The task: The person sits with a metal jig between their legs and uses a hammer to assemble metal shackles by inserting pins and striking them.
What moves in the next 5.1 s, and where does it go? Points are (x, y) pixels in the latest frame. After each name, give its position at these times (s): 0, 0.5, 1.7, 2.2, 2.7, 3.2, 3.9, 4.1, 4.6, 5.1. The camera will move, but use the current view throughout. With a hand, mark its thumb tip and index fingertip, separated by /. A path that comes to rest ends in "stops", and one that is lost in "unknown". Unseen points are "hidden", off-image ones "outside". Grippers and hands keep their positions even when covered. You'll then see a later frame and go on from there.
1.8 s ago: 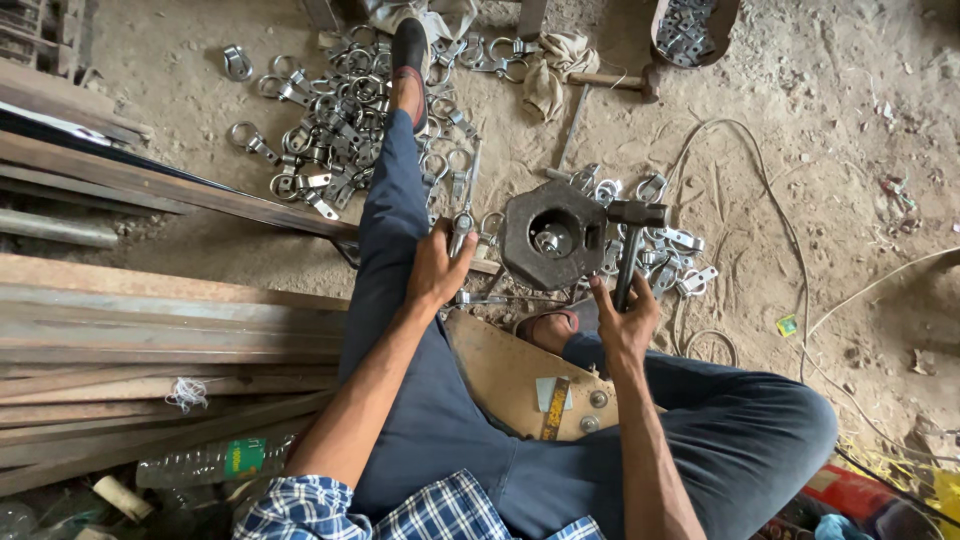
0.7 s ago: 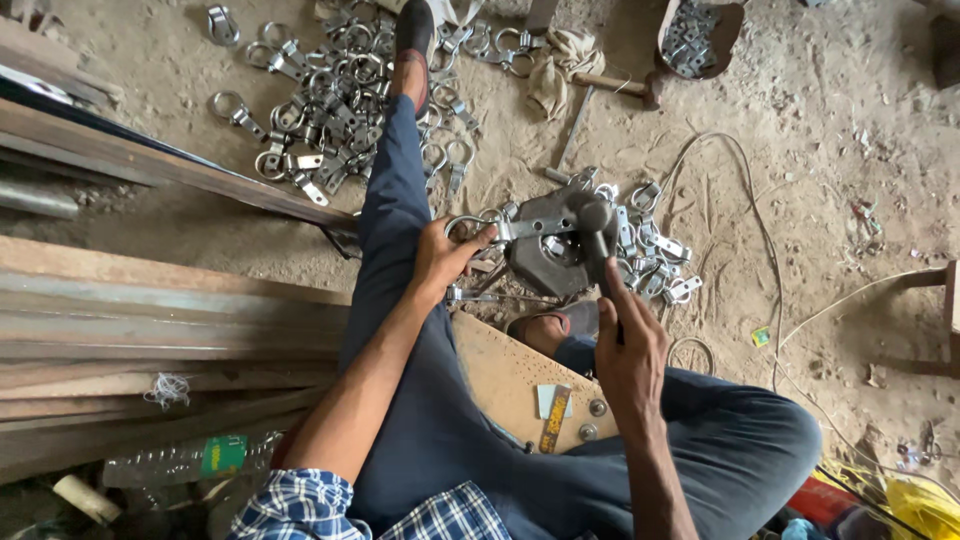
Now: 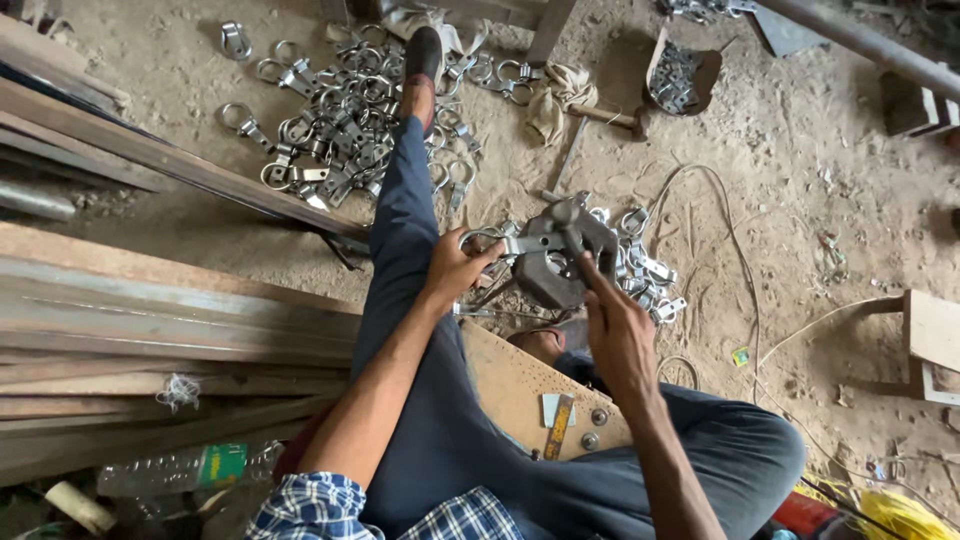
ball-peen hammer with steel handle: (573, 240) (567, 247) (577, 269) (594, 241) (542, 255) (553, 260) (561, 267) (565, 266) (544, 250) (604, 231)
left hand: (502, 246)/(491, 246) (511, 254)/(491, 247) (508, 249)/(494, 250) (498, 244)/(482, 244) (490, 247)/(477, 251) (463, 226)/(477, 235) (487, 249)/(487, 233) stops
right hand: (595, 292)/(591, 256) (580, 309)/(578, 265) (581, 323)/(588, 283) (596, 308)/(601, 268) (550, 321)/(553, 275) (560, 318)/(566, 273) (564, 322)/(576, 280) (570, 323)/(580, 283) (555, 306)/(561, 263) (595, 303)/(609, 261)

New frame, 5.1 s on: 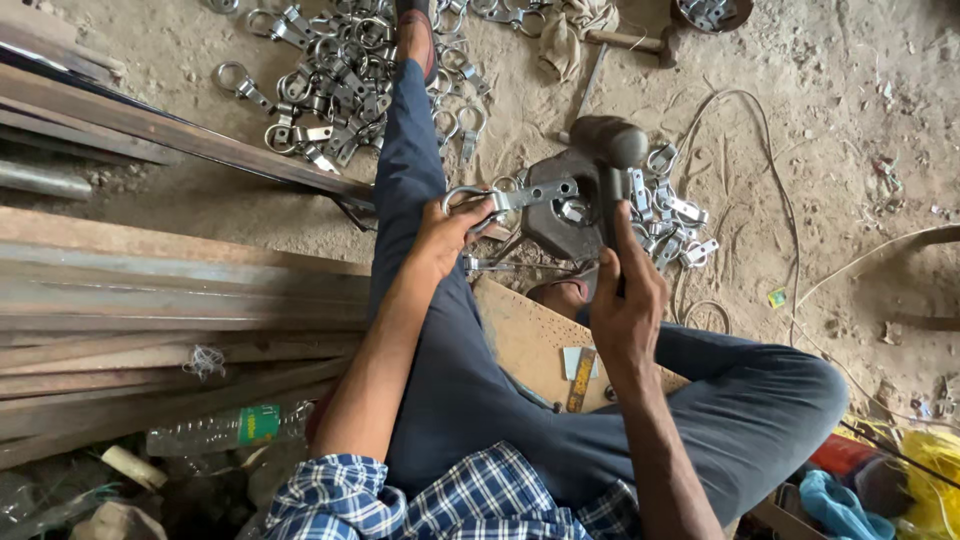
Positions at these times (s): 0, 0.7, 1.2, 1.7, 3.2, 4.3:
ball-peen hammer with steel handle: (612, 177) (588, 193) (602, 225) (673, 233) (642, 231) (624, 177)
right hand: (606, 254)/(619, 209) (593, 259)/(596, 216) (603, 280)/(624, 239) (640, 275)/(672, 249) (634, 278)/(655, 246) (617, 250)/(630, 206)

